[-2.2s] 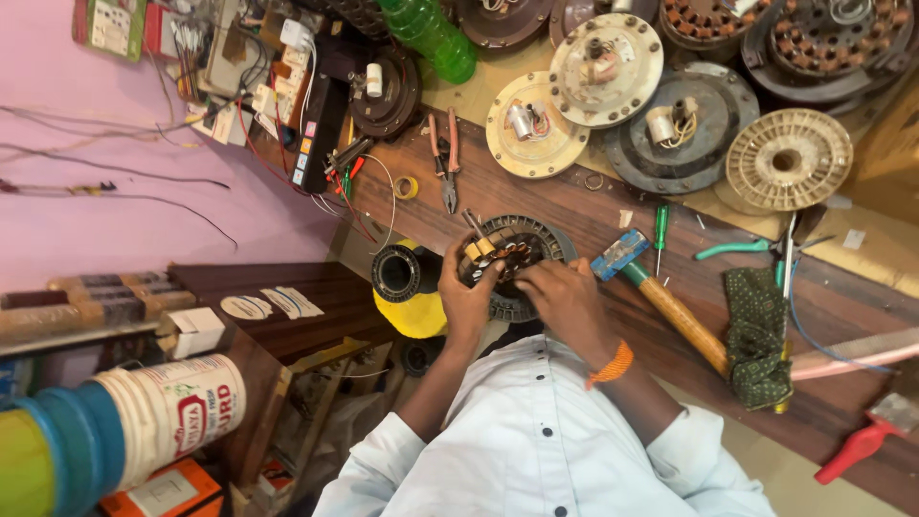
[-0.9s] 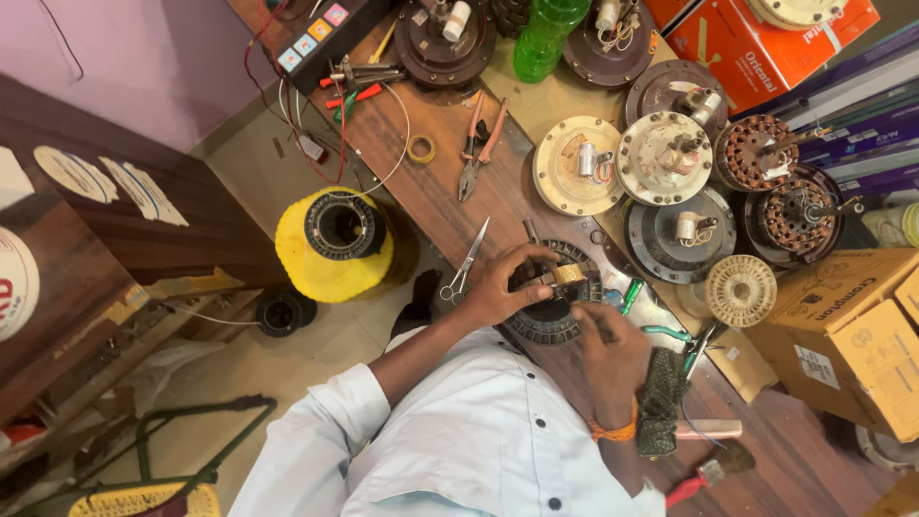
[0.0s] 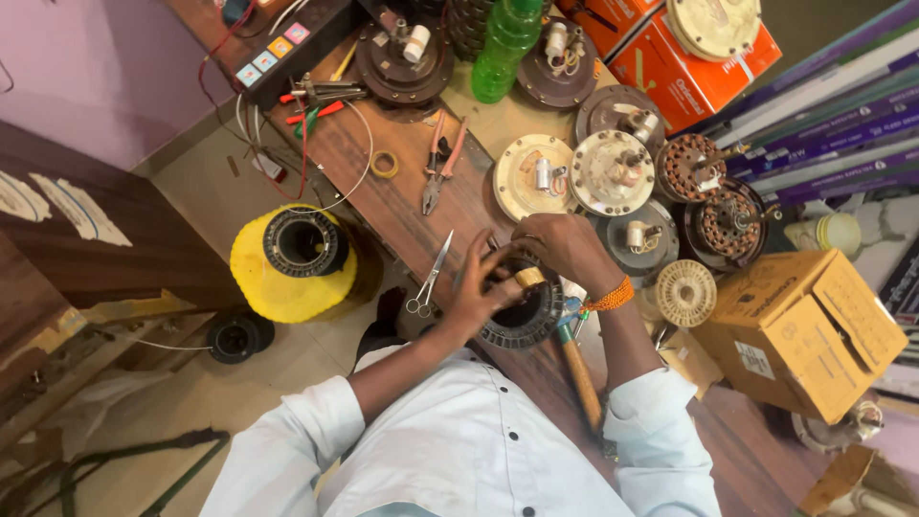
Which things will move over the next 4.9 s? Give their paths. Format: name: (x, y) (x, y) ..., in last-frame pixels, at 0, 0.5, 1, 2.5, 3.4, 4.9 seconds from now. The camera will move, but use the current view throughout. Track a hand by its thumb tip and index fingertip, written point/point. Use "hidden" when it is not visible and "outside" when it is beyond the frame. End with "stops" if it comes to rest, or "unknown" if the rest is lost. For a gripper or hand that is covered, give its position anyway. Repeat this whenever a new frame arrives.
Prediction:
left hand: (516, 286)/(491, 233) (521, 293)/(519, 262) (525, 291)/(513, 274) (523, 287)/(508, 274) (527, 292)/(514, 240) (500, 257)/(496, 225)
right hand: (518, 239)/(518, 237) (547, 313)/(550, 314) (560, 288)/(565, 282) (574, 288)/(582, 290) (543, 283)/(544, 277) (508, 230)/(509, 226)

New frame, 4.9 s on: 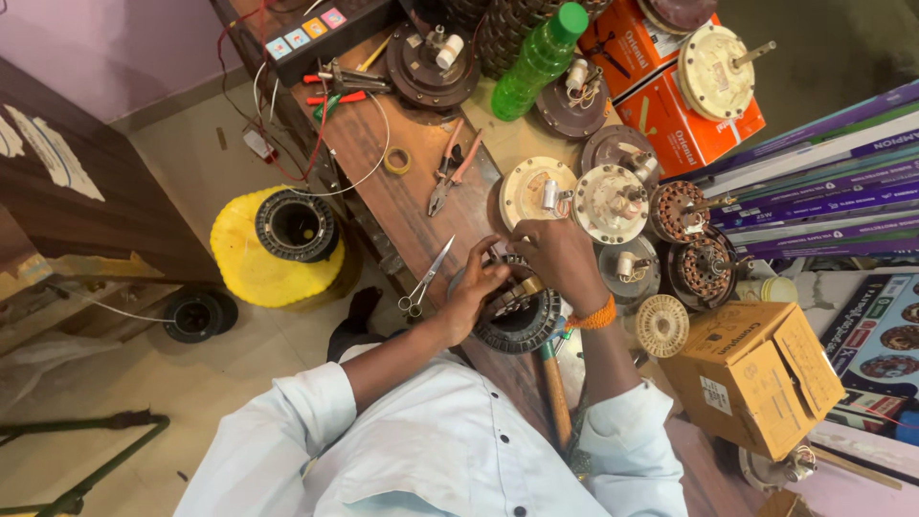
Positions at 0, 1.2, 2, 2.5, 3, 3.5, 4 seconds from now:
left hand: (505, 269)/(500, 239) (524, 292)/(506, 256) (524, 297)/(512, 244) (520, 298)/(496, 231) (521, 305)/(517, 274) (515, 288)/(507, 263) (512, 263)/(496, 224)
right hand: (516, 245)/(516, 241) (529, 330)/(527, 330) (528, 251)/(526, 245) (535, 296)/(536, 288) (531, 327)/(532, 328) (532, 247)/(530, 241) (520, 252)/(522, 248)

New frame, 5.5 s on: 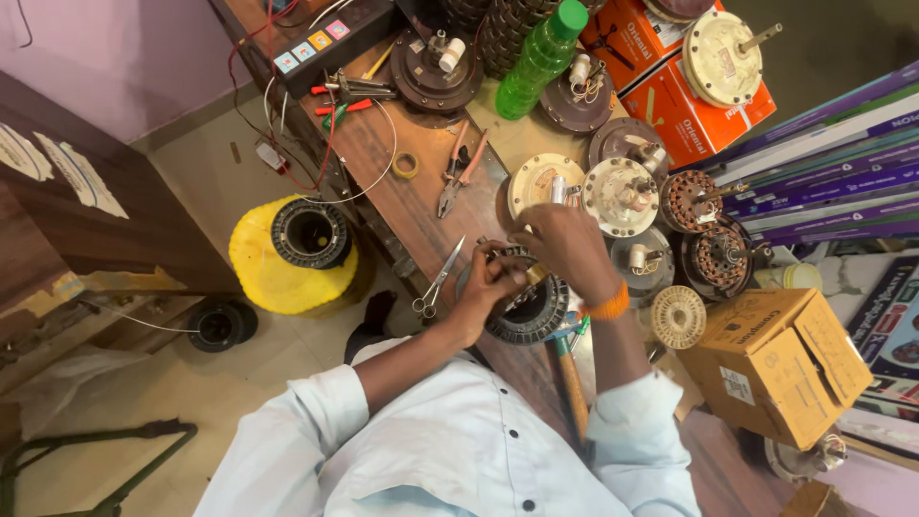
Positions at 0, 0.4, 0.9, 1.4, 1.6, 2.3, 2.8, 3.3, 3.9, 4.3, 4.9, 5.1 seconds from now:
left hand: (522, 269)/(506, 240) (531, 294)/(510, 240) (539, 307)/(525, 258) (529, 293)/(529, 265) (536, 293)/(527, 244) (528, 302)/(525, 252) (534, 292)/(525, 271) (542, 286)/(514, 244) (528, 296)/(523, 255) (527, 287)/(514, 269) (509, 256)/(496, 221) (533, 299)/(517, 231)
right hand: (520, 237)/(524, 232) (548, 296)/(549, 292) (550, 312)/(550, 310) (552, 258)/(555, 251) (536, 242)/(541, 236) (535, 323)/(538, 327) (575, 284)/(580, 283) (525, 238)/(525, 234) (530, 311)/(527, 308) (565, 299)/(567, 296) (526, 239)/(528, 232) (540, 277)/(543, 272)

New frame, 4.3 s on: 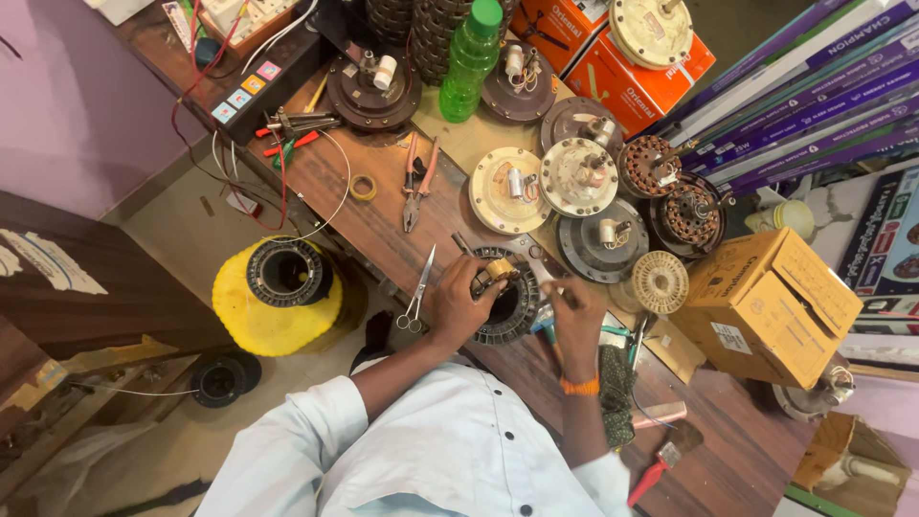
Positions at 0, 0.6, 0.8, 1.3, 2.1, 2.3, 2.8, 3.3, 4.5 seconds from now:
left hand: (502, 284)/(485, 269) (478, 258)/(461, 225) (509, 295)/(480, 231) (510, 291)/(496, 275) (504, 281)/(470, 225) (508, 284)/(499, 252) (507, 288)/(491, 273) (507, 284)/(495, 261) (499, 295)/(487, 262)
right hand: (543, 288)/(545, 285) (490, 238)/(491, 231) (510, 272)/(512, 267) (529, 307)/(532, 306) (496, 264)/(494, 258) (522, 293)/(525, 291) (544, 289)/(546, 282) (514, 251)/(513, 244) (513, 313)/(515, 314)

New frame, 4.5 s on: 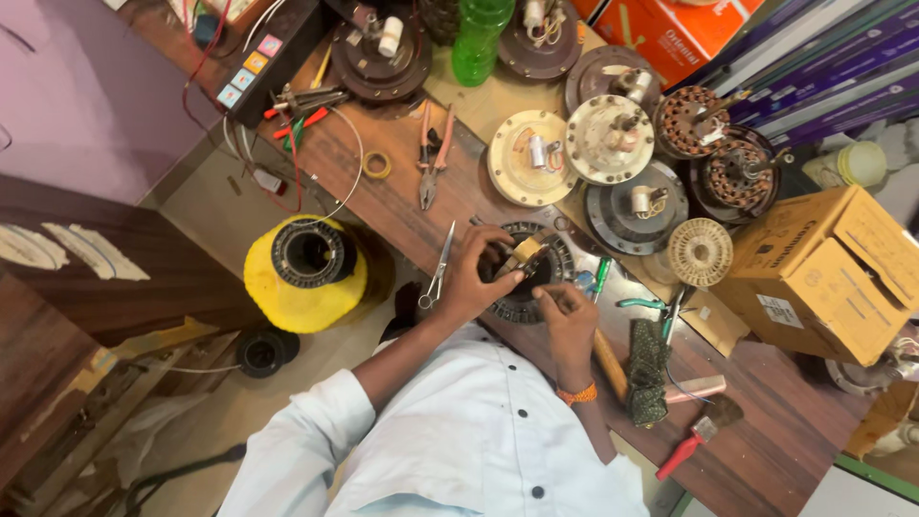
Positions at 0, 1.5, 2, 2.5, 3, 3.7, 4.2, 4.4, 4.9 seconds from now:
fan stator with metal shaft, copper coils and yellow tape: (518, 257) (505, 252) (513, 241) (509, 238) (513, 234) (510, 242) (503, 241) (521, 237) (509, 238)
left hand: (521, 274)/(507, 238) (525, 253)/(506, 213) (524, 258)/(509, 229) (516, 248)/(504, 233) (520, 244)/(504, 237) (520, 251)/(504, 241) (529, 251)/(513, 217) (528, 252)/(513, 230) (512, 251)/(496, 240)
right hand: (537, 289)/(540, 290) (513, 238)/(504, 226) (523, 261)/(524, 266) (544, 225)/(546, 218) (531, 203)/(524, 195) (533, 213)/(530, 203) (491, 218)/(493, 212) (533, 247)/(537, 240) (522, 267)/(523, 264)

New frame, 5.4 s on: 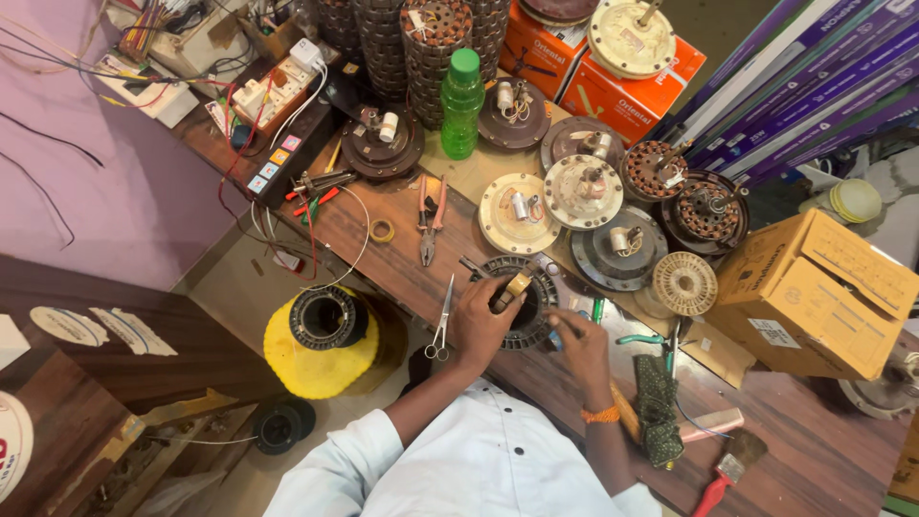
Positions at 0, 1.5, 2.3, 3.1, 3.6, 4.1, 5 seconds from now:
left hand: (522, 297)/(508, 278) (522, 294)/(505, 279) (517, 297)/(489, 284) (517, 294)/(500, 286) (529, 290)/(512, 265) (526, 303)/(505, 279) (520, 297)/(496, 260)
right hand: (552, 314)/(549, 306) (537, 300)/(539, 297) (546, 301)/(547, 301) (504, 252)/(500, 247) (486, 264)/(492, 261) (536, 319)/(539, 322) (505, 255)/(504, 251)

